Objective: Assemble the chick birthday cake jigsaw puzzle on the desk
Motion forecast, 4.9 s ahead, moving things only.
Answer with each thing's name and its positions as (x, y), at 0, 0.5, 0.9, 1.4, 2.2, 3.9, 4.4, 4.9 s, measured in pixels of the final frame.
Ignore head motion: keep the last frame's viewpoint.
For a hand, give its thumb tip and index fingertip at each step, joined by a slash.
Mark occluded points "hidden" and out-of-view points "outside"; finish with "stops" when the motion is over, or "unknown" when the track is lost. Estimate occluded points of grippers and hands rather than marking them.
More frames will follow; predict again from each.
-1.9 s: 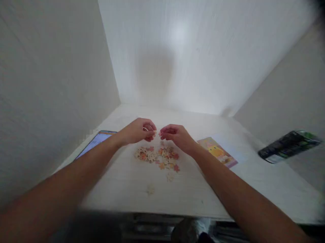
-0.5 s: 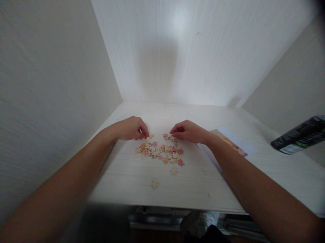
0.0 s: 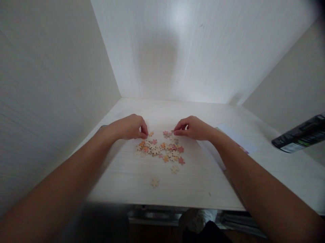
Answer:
left hand: (146, 138)/(146, 137) (148, 147)/(149, 142) (146, 141)/(147, 142) (143, 158)/(147, 147) (131, 153)/(143, 144) (163, 144)/(160, 148) (161, 142)/(161, 141) (168, 137)/(166, 134)
right hand: (174, 136)/(174, 134) (174, 140)/(172, 139) (172, 143)/(170, 143) (158, 155)/(155, 144) (160, 151)/(154, 147) (170, 142)/(166, 140) (170, 143)/(167, 144) (170, 138)/(168, 137)

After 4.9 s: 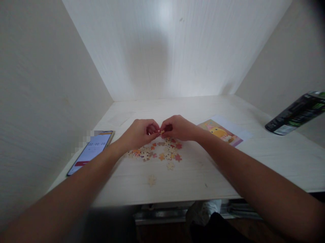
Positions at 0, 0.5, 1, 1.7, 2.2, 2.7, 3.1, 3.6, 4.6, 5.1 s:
left hand: (160, 135)/(158, 132) (150, 134)/(152, 135) (157, 134)/(156, 132) (154, 134)/(155, 135) (153, 135)/(155, 136) (155, 132)/(156, 133) (173, 150)/(180, 147) (167, 148)/(173, 151) (166, 152)/(168, 149) (169, 150)/(168, 148)
right hand: (164, 136)/(161, 135) (161, 127)/(160, 123) (164, 128)/(161, 126) (168, 144)/(163, 142) (182, 126)/(179, 127) (179, 136)/(177, 135) (179, 133)/(176, 135) (184, 144)/(179, 142) (177, 147)/(178, 142) (175, 149)/(175, 145)

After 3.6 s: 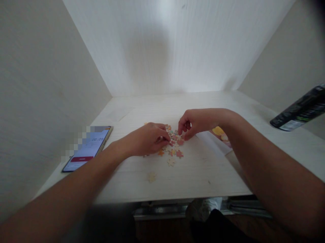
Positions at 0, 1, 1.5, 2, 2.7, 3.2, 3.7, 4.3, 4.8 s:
left hand: (168, 145)/(174, 147) (167, 149)/(169, 146) (170, 146)/(168, 145) (168, 150)/(170, 150) (172, 149)/(175, 147) (174, 148)/(176, 149) (172, 146)/(175, 149) (163, 142)/(168, 146) (165, 169)/(165, 161)
right hand: (185, 141)/(180, 138) (178, 144)/(178, 139) (175, 146)/(176, 141) (180, 147)/(180, 144) (180, 148)/(179, 145) (180, 147)/(179, 145) (184, 144)/(180, 142) (176, 157)/(171, 154) (177, 158)/(174, 155)

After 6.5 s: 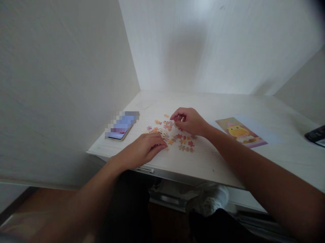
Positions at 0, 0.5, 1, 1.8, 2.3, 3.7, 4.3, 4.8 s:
left hand: (167, 147)/(167, 152) (163, 139)/(165, 137) (170, 139)/(167, 136) (159, 121)/(158, 122) (156, 119)/(159, 119) (164, 126)/(165, 125) (164, 124)/(165, 121) (158, 121)/(166, 115)
right hand: (178, 122)/(172, 121) (168, 132)/(165, 133) (172, 129)/(171, 131) (179, 136)/(171, 134) (180, 134)/(175, 133) (173, 127)/(169, 129) (164, 128)/(164, 127) (172, 129)/(169, 129)

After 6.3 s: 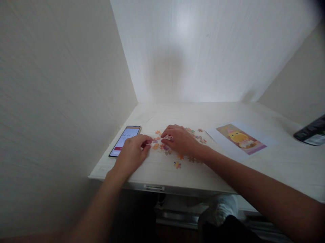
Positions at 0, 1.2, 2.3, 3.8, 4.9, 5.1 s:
pile of small jigsaw pieces: (173, 150) (173, 150) (173, 150) (173, 150) (173, 150) (190, 141)
left hand: (150, 145)/(153, 143) (150, 143)/(151, 143) (151, 159)/(153, 156) (157, 147)/(157, 146) (172, 157)/(175, 146) (174, 158)/(178, 144)
right hand: (163, 141)/(162, 140) (163, 149)/(161, 147) (163, 147)/(161, 149) (198, 108)/(194, 108) (205, 110)/(202, 110) (204, 111)/(200, 111)

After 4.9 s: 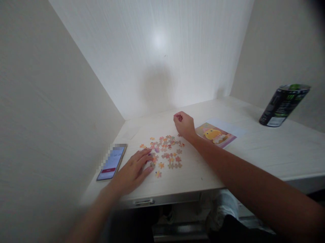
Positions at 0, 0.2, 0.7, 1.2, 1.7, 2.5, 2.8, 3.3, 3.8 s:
pile of small jigsaw pieces: (165, 151) (165, 150) (165, 152) (163, 152) (160, 155) (159, 157) (157, 157) (156, 156) (153, 153)
left hand: (151, 169)/(154, 158) (153, 170)/(157, 155) (154, 172)/(155, 152) (151, 176)/(155, 159) (149, 174)/(155, 159) (152, 169)/(149, 149) (152, 169)/(149, 150) (152, 173)/(150, 152) (159, 177)/(157, 151)
right hand: (176, 118)/(174, 118) (176, 119)/(174, 119) (174, 121)/(171, 122) (158, 138)/(157, 132) (155, 155)/(151, 146) unknown

